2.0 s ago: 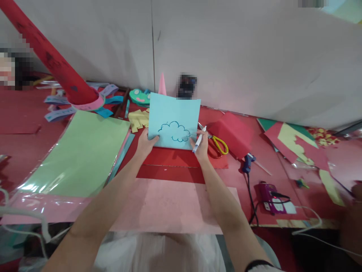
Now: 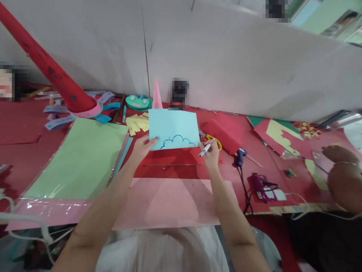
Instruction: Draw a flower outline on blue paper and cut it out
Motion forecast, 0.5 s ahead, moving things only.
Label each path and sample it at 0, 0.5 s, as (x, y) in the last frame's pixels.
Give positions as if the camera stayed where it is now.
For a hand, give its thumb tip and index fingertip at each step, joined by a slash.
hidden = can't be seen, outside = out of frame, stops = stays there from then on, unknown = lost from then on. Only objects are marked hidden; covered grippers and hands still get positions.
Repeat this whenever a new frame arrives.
light blue paper with flower outline: (174, 130) (174, 149)
white marker pen: (206, 149) (199, 153)
left hand: (158, 139)/(157, 139) (158, 150)/(155, 139)
right hand: (200, 143)/(206, 145) (192, 152)/(198, 153)

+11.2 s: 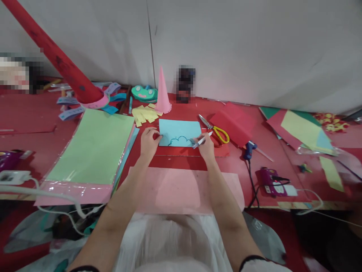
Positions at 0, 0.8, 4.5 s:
light blue paper with flower outline: (180, 134) (181, 121) (177, 134)
left hand: (160, 136)/(159, 135) (165, 136)/(164, 132) (162, 137)/(158, 125)
right hand: (194, 138)/(199, 139) (201, 133)/(203, 134) (195, 133)/(201, 135)

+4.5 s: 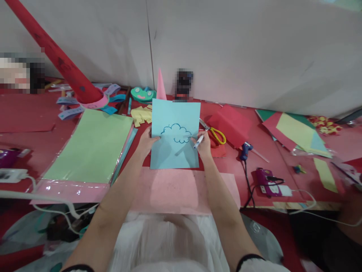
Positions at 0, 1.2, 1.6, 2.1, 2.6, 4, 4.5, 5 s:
light blue paper with flower outline: (175, 134) (175, 133) (175, 134) (176, 136) (177, 136) (184, 126) (178, 139) (177, 132)
white marker pen: (200, 141) (197, 140) (195, 140) (193, 139) (192, 138) (220, 150) (216, 135) (205, 140)
left hand: (161, 138)/(157, 126) (161, 140)/(159, 130) (161, 142)/(161, 130) (166, 145)/(166, 130) (169, 146)/(167, 127) (154, 129)/(154, 134) (153, 130)/(153, 130) (159, 139)/(152, 123)
right hand: (193, 134)/(198, 136) (188, 139)/(196, 135) (187, 141)/(192, 136) (183, 144)/(188, 135) (182, 144)/(188, 134) (208, 133)/(217, 141) (211, 134)/(212, 140) (196, 138)/(204, 139)

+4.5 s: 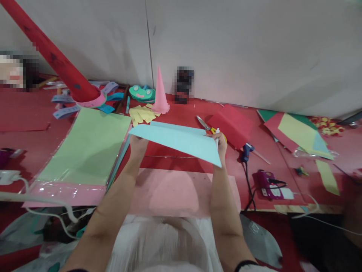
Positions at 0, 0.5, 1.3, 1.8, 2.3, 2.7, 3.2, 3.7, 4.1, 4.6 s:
light blue paper with flower outline: (178, 140) (177, 133) (181, 125) (170, 137) (177, 142) (180, 138) (177, 153) (181, 168) (177, 148) (175, 155)
white marker pen: (217, 136) (206, 141) (208, 141) (214, 141) (207, 143) (213, 143) (216, 146) (198, 151) (197, 144) (196, 142)
left hand: (151, 130)/(152, 130) (158, 140)/(151, 123) (161, 136)/(156, 125) (155, 130)/(153, 130) (161, 134)/(158, 127) (162, 138)/(161, 134) (159, 138)/(160, 131) (172, 147)/(173, 136) (162, 131)/(160, 129) (163, 138)/(163, 125)
right hand: (212, 136)/(213, 141) (196, 139)/(204, 140) (201, 134)/(207, 139) (208, 133)/(209, 136) (198, 137)/(205, 139) (198, 139)/(208, 139) (204, 142)/(210, 143) (185, 152)/(194, 150) (187, 139)/(196, 140) (187, 139)/(195, 141)

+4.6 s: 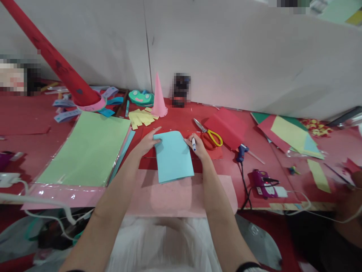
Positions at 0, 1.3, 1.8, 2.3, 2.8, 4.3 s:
left hand: (162, 140)/(161, 128) (164, 134)/(162, 139) (161, 134)/(159, 139) (161, 133)/(159, 140) (161, 134)/(159, 140) (158, 132)/(155, 138)

